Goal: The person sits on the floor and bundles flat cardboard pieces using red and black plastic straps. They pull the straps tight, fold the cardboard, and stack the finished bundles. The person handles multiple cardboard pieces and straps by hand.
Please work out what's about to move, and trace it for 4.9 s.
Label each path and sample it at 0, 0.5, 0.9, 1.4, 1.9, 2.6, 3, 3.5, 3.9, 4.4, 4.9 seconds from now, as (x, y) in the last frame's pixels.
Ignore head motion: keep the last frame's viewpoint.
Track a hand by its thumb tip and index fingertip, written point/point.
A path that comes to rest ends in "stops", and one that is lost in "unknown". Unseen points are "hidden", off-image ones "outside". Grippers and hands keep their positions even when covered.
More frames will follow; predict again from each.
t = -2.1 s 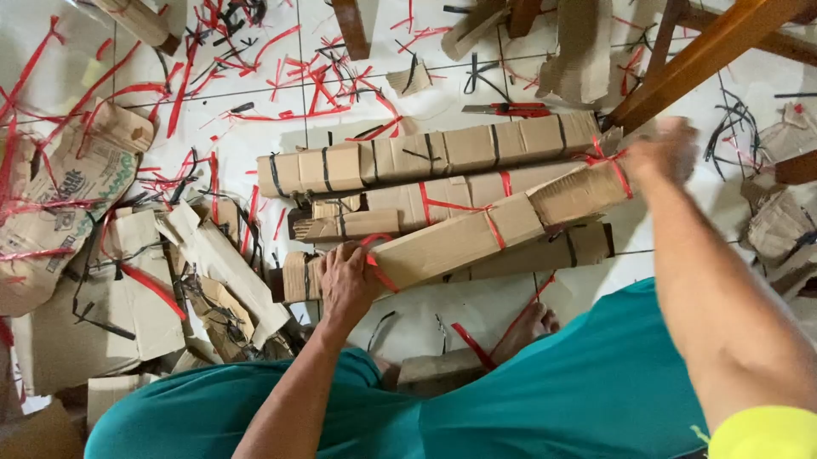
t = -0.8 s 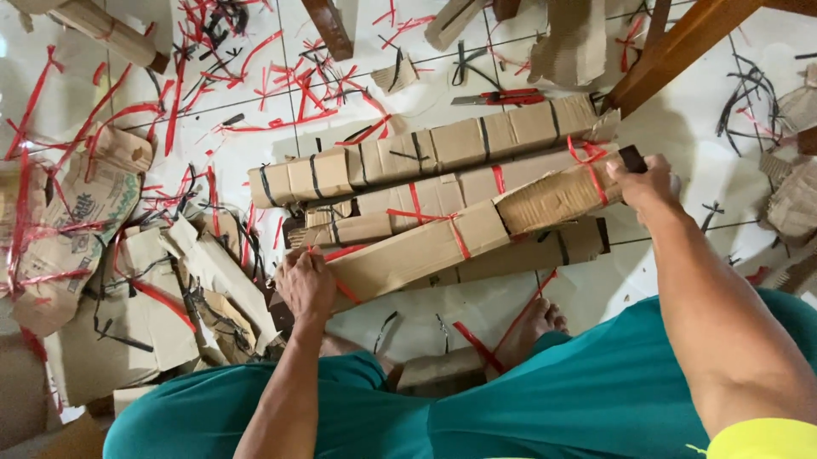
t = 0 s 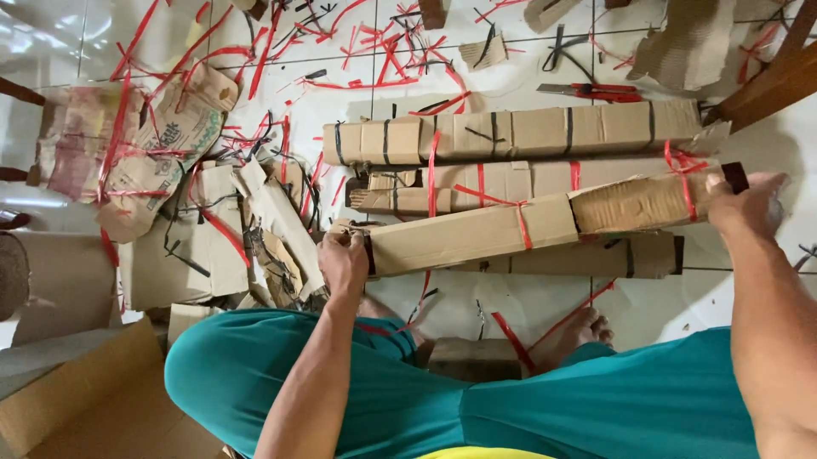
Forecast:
long cardboard-wrapped bundle with red ties: (536, 224) (529, 230) (531, 225) (528, 224) (530, 222) (535, 219) (533, 224) (510, 231) (472, 231) (498, 226) (512, 225)
red plastic strap: (431, 191) (431, 191) (431, 191) (431, 191) (431, 191) (431, 191) (431, 191) (431, 191) (268, 206) (213, 234) (247, 225)
left hand: (355, 234)/(350, 240) (314, 222)/(311, 222) (335, 231)/(326, 243) (373, 231)/(371, 238) (371, 229)/(373, 246) (326, 227)/(318, 230) (319, 246)/(335, 260) (338, 247)/(344, 258) (339, 243)/(336, 244) (312, 218)/(306, 213) (382, 209)/(382, 209)
right hand: (717, 174)/(754, 181) (715, 178)/(742, 181) (719, 175)/(743, 178) (714, 174)/(723, 192) (741, 172)/(757, 187) (747, 174)/(734, 176) (573, 119)/(563, 117) (434, 179)/(451, 171) (387, 181)/(388, 179) (369, 194)/(379, 201) (379, 210)/(380, 199)

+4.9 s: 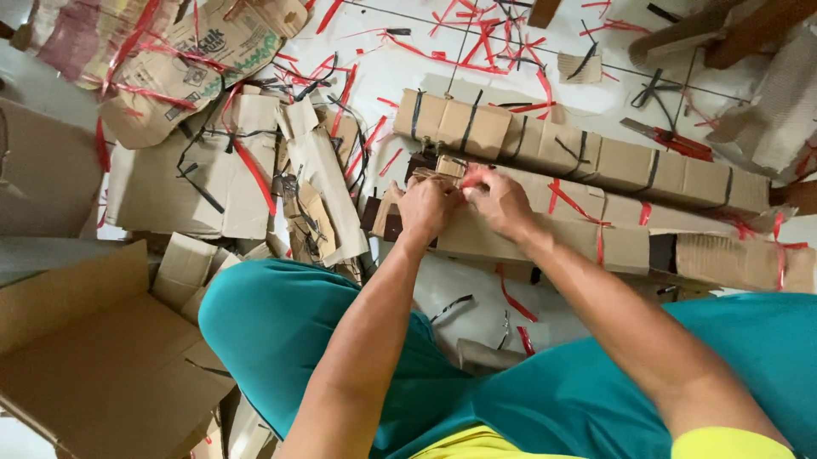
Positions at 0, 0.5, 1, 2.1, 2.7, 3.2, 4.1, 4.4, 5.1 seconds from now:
long cardboard-wrapped bundle with red ties: (594, 249) (587, 242) (592, 245) (612, 247) (615, 249) (612, 248) stops
red plastic strap: (470, 182) (456, 183) (457, 181) (494, 230) (492, 227) (484, 222) (490, 231) (492, 224) (487, 212)
left hand: (455, 194)/(453, 195) (456, 194)/(454, 192) (455, 190)/(456, 191) (488, 218)/(490, 220) (490, 223)/(487, 229) (485, 210)/(482, 213) (492, 216)/(496, 217) (489, 217)/(493, 217) (482, 214)/(480, 194)
right hand: (465, 196)/(465, 184) (503, 303)/(514, 299) (472, 292)/(468, 292) (507, 205)/(508, 216) (496, 224)/(495, 232) (493, 257)/(488, 259) (505, 238)/(502, 243) (493, 234)/(506, 209) (486, 231)/(490, 221)

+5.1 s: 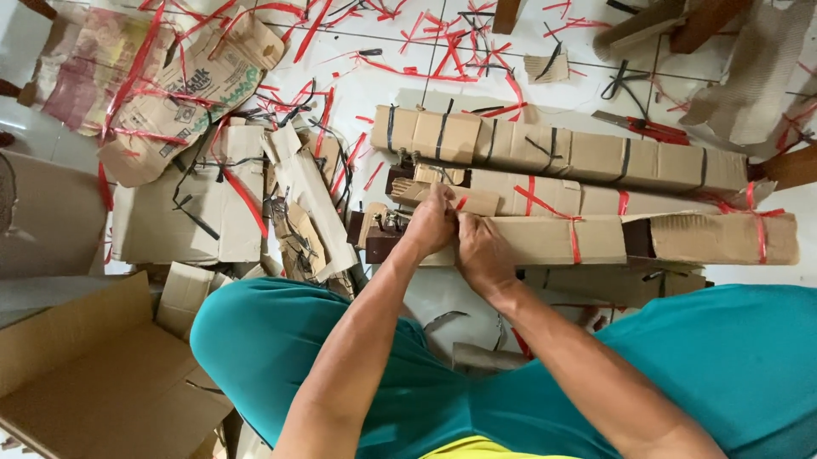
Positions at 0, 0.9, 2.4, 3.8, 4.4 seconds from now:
red plastic strap: (458, 214) (459, 234) (458, 239) (461, 241) (459, 248)
left hand: (454, 216)/(450, 198) (461, 229)/(463, 219) (452, 207)/(453, 207) (469, 211)/(464, 215) (464, 221)/(464, 228)
right hand: (458, 233)/(461, 223) (459, 227)/(454, 230) (465, 233)/(461, 242) (455, 237)/(453, 249) (477, 243)/(475, 262)

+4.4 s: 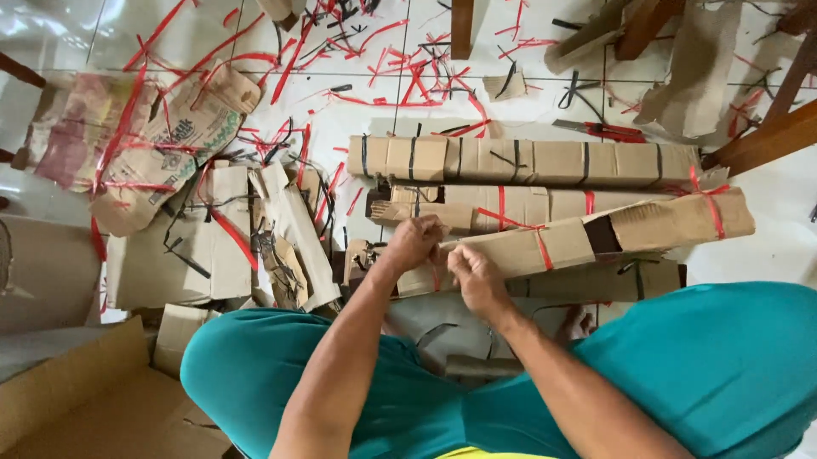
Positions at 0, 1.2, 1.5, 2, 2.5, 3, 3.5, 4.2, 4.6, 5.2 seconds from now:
red plastic strap: (437, 261) (443, 252) (440, 253) (440, 252) (440, 252) (433, 240) (438, 259) (439, 262) (440, 262) (435, 253)
left hand: (439, 236)/(440, 242) (441, 246)/(440, 249) (442, 248)/(439, 236) (435, 241)/(436, 222) (443, 253)/(434, 218) (440, 246)/(432, 215) (436, 247)/(430, 241) (435, 252)/(430, 255) (436, 249)/(429, 255) (423, 245)/(423, 248)
right hand: (451, 254)/(452, 273) (446, 253)/(447, 247) (445, 253)/(445, 250) (445, 249)/(442, 237) (442, 244)/(445, 241) (437, 254)/(437, 247) (445, 254)/(443, 252) (440, 248)/(439, 249) (439, 247)/(438, 246) (452, 259)/(459, 267)

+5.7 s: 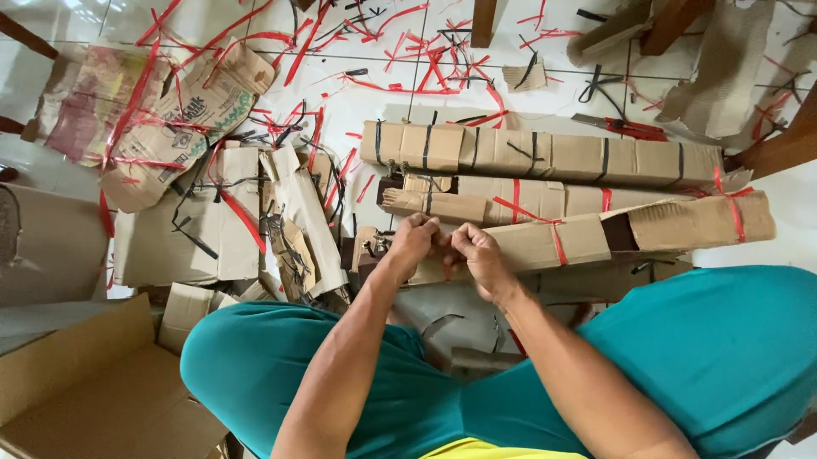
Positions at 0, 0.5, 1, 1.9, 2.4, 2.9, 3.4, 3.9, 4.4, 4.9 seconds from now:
long cardboard-wrapped bundle with red ties: (562, 242) (559, 243) (554, 242) (558, 232) (563, 146) (551, 130) (551, 141) (548, 140) stops
long cardboard-wrapped bundle with black ties: (549, 282) (549, 282) (549, 282) (549, 282) (549, 282) (549, 282) (549, 282) (549, 282) (549, 282) (525, 263)
red plastic strap: (447, 252) (442, 249) (442, 123) stops
left hand: (437, 221)/(443, 227) (432, 215)/(435, 223) (354, 226)/(349, 253) (360, 206)/(364, 228) (368, 85)/(355, 116) (383, 75)/(375, 114) (388, 105)/(368, 111) (385, 108)/(362, 116) (342, 214)/(334, 184) (367, 230)/(342, 237)
right hand: (449, 230)/(452, 245) (452, 252)/(453, 264) (732, 153)/(734, 139) (748, 190)/(775, 208) (776, 113)/(790, 136) (727, 110)/(724, 121) (736, 122)/(758, 128) (727, 120)/(757, 133) (769, 205)/(802, 200) (669, 252)/(695, 268)

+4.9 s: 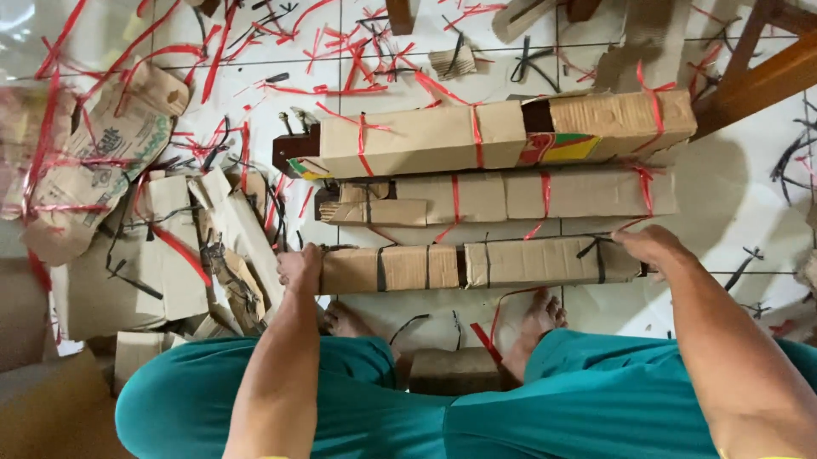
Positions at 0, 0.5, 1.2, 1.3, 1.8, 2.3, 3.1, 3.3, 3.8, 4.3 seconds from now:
long cardboard-wrapped bundle with black ties: (472, 264) (473, 267) (505, 204) (500, 186) (461, 193) stops
open brown cardboard box: (57, 414) (57, 414) (57, 414) (57, 414) (57, 414) (57, 414) outside (112, 442) (11, 443) (26, 348)
left hand: (311, 250)/(288, 260) (313, 283)/(312, 271) (311, 191)/(289, 204) (326, 182)/(287, 197) (276, 210)/(281, 211) (386, 262)/(379, 258) outside outside outside outside
right hand: (612, 233)/(639, 244) (613, 235)/(637, 243) (680, 153)/(700, 169) (683, 148)/(718, 156) (697, 147)/(723, 159) (580, 126)/(579, 126) (446, 214)/(438, 204) (431, 225)/(427, 214) (412, 261)/(417, 252) (358, 262)/(360, 232)

